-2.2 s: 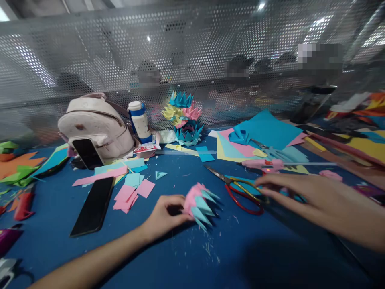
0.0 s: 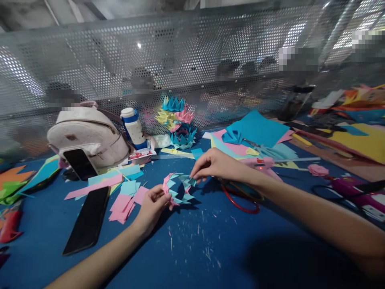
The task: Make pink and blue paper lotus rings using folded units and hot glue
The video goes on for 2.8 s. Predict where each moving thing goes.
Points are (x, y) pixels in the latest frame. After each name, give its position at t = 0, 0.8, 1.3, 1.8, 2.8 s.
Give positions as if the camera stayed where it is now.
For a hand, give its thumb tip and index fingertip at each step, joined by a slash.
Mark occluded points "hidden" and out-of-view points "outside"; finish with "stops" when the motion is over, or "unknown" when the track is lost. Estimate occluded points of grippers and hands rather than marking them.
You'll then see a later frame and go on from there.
left hand: (172, 193)/(173, 194) (173, 194)/(173, 196) (172, 191)/(174, 189) (183, 204)/(173, 194) (180, 205)/(174, 202)
right hand: (194, 178)/(191, 178) (186, 193)/(190, 195) (186, 197)/(189, 197) (185, 198)/(189, 200) (184, 192)/(184, 194)

